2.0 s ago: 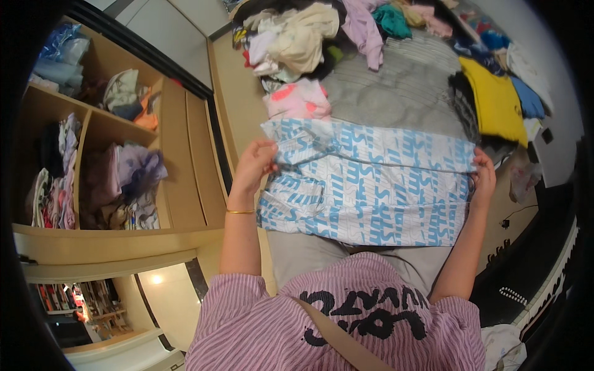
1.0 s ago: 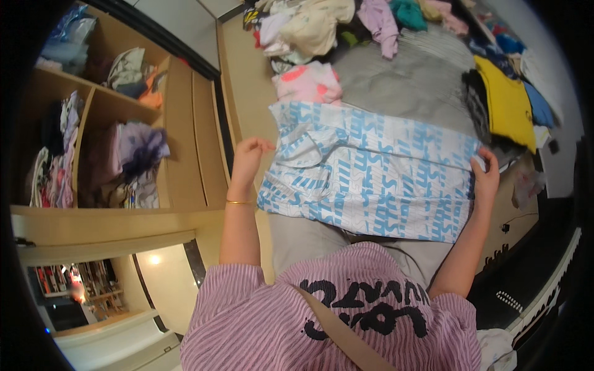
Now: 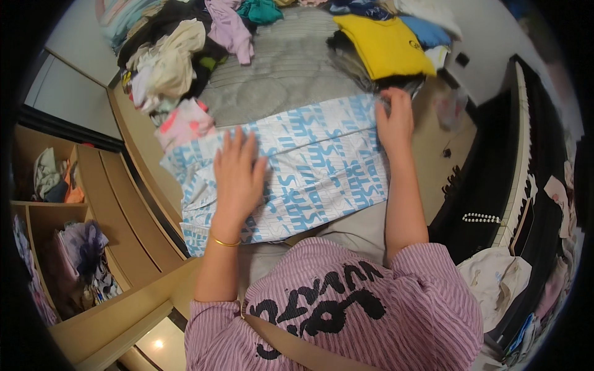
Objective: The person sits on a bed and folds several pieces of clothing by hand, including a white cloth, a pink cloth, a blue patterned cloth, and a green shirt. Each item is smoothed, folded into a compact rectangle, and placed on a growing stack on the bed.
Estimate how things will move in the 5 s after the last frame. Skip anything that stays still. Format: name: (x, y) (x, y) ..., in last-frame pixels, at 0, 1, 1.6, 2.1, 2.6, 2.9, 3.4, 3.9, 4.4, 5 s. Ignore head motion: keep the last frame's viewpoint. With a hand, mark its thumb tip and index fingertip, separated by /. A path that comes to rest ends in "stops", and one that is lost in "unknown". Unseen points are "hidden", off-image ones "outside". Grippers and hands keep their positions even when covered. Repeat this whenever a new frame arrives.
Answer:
white T-shirt with blue lettering: (288, 172) (297, 164) (295, 164) (284, 169) (282, 169) (281, 165) (273, 165) (240, 185) (241, 184) (234, 187)
left hand: (260, 160)/(250, 136) (300, 191)/(291, 191) (300, 194)/(290, 194) (354, 204)/(360, 178) (391, 195)/(387, 187) (395, 189)/(390, 181) (400, 184)/(396, 179) (267, 220)/(270, 215) (271, 212)/(273, 210) (267, 228)/(258, 219)
right hand: (375, 107)/(379, 92) (385, 162)/(387, 163) (384, 161)/(386, 161) (377, 121)/(385, 124) (381, 117)/(383, 138) (379, 109)/(382, 123) (385, 110)/(387, 108) (248, 150)/(252, 140) (260, 116)/(259, 107) (242, 117)/(240, 104)

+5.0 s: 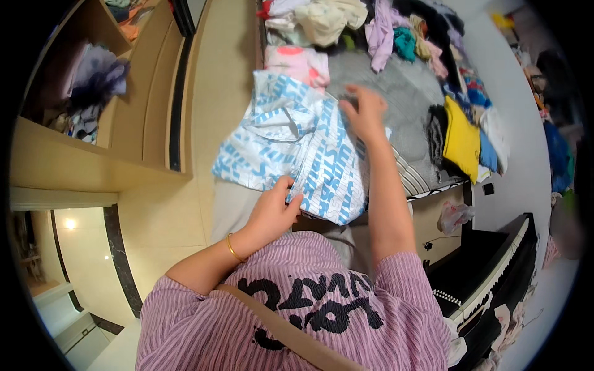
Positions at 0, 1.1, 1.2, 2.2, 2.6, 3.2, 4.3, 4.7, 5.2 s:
white T-shirt with blue lettering: (297, 146) (353, 163) (355, 164) (319, 164) (389, 134) (362, 157) (360, 161) (360, 165) (355, 157)
left hand: (302, 198)/(296, 186) (405, 227)/(407, 219) (407, 229)/(408, 221) (286, 201)/(281, 191) (301, 143)/(305, 138) (310, 162)/(307, 148) (404, 149)/(401, 139) (408, 148)/(407, 139) (305, 116)/(298, 117)
right hand: (346, 102)/(351, 92) (429, 158)/(428, 159) (432, 159)/(431, 158) (324, 117)/(331, 99) (449, 149)/(448, 138) (403, 192)/(406, 186) (389, 196)/(382, 200) (392, 207)/(396, 206) (391, 184)/(405, 169)

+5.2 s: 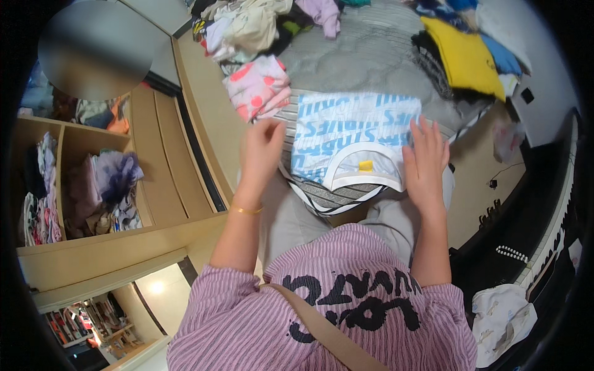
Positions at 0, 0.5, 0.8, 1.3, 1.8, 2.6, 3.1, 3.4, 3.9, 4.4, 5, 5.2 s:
white T-shirt with blue lettering: (355, 137) (321, 139) (300, 148) (310, 147) (325, 148) (347, 143) (357, 143) (384, 138) (416, 138) (376, 137) (377, 140) (379, 142)
left hand: (285, 125)/(282, 127) (300, 175)/(295, 162) (306, 170)/(303, 157) (311, 153)/(306, 147) (308, 145)/(307, 145) (310, 175)/(314, 171) (311, 104)/(299, 108) (305, 106)/(293, 110) (337, 119)/(335, 100) (325, 122)/(313, 97) (319, 145)/(307, 138) (318, 149)/(313, 137)
right hand: (405, 149)/(414, 124) (334, 188)/(332, 169) (339, 163)/(343, 158) (339, 174)/(338, 155) (333, 194)/(330, 182) (342, 192)/(347, 178) (332, 202)/(344, 183) (330, 203)/(342, 184) (352, 206)/(354, 190) (391, 132)/(402, 106) (405, 138)/(412, 135) (406, 161)/(405, 142)

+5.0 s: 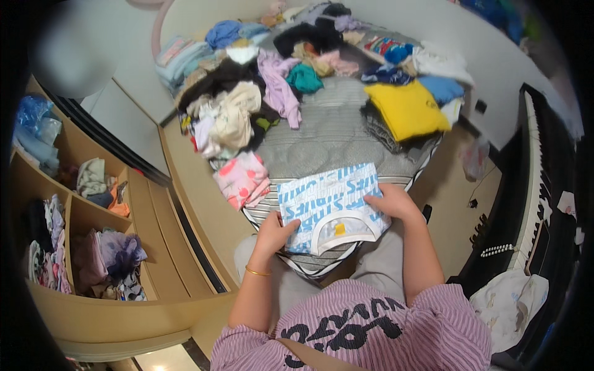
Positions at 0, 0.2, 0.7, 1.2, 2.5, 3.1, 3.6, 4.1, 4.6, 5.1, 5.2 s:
white T-shirt with blue lettering: (332, 206) (332, 206) (369, 171) (445, 60) (447, 94) stops
teal green T-shirt: (304, 78) (304, 78) (304, 78) (304, 78) (305, 80) (302, 65) (341, 150) (284, 161) (332, 204) stops
left hand: (298, 222)/(287, 218) (297, 225)/(292, 216) (331, 172)/(333, 178) (441, 69)/(439, 66) (324, 173)/(310, 154) (326, 166)/(298, 143) (264, 192)/(265, 176) (143, 183)/(155, 167) (212, 201)/(203, 193) (278, 265)/(285, 250) (277, 264)/(284, 251)
right hand: (368, 198)/(374, 194) (372, 216)/(369, 202) (411, 138)/(406, 126) (479, 60)/(476, 57) (313, 101)/(315, 98) (307, 6)/(287, 16) (396, 32)/(375, 27) (461, 43)/(439, 27) (351, 107)/(353, 89) (337, 292)/(359, 277) (336, 290)/(359, 275)

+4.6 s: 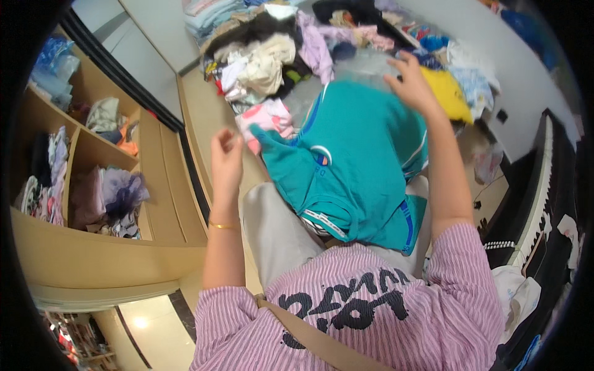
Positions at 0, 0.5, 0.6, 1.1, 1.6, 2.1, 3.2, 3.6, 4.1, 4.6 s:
teal green T-shirt: (353, 162) (354, 163) (353, 164) (354, 164) (336, 175) (337, 176) (343, 171) (340, 168) (341, 167) (327, 89)
left hand: (237, 138)/(229, 129) (292, 213)/(302, 199) (291, 212)/(300, 199) (281, 199)/(289, 190) (249, 150)/(250, 145) (294, 230)/(286, 223) (320, 193)/(317, 189) (317, 202)/(319, 189) (262, 202)/(265, 191) (206, 82)/(211, 81)
right hand: (387, 75)/(391, 60) (344, 251)/(367, 240) (343, 249)/(367, 238) (357, 239)/(365, 237) (344, 234)/(344, 228) (337, 204)/(344, 202) (339, 213)/(345, 211) (335, 222)/(347, 215) (358, 199)/(358, 197) (442, 22)/(436, 21)

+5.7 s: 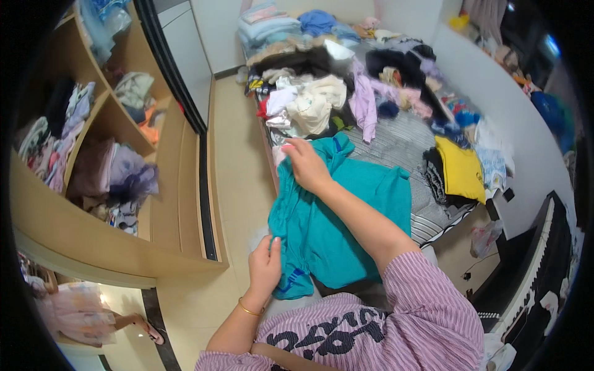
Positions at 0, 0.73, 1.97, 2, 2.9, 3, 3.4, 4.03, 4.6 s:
teal green T-shirt: (339, 215) (344, 216) (342, 221) (343, 222) (342, 224) (342, 224) (357, 229) (390, 154) (339, 250)
left hand: (280, 240)/(280, 242) (276, 241)/(275, 241) (257, 241)/(259, 249) (256, 241)/(258, 250) (237, 241)/(245, 238) (245, 240)/(254, 238) (214, 218)/(233, 215) (248, 44)/(274, 46) (235, 279)/(248, 276)
right hand: (293, 160)/(286, 149) outside (383, 281)/(388, 281) (383, 281)/(388, 281) (397, 292)/(396, 290) (399, 291)/(399, 291) (460, 273)/(459, 270) (516, 122)/(514, 118) (418, 302)/(418, 299)

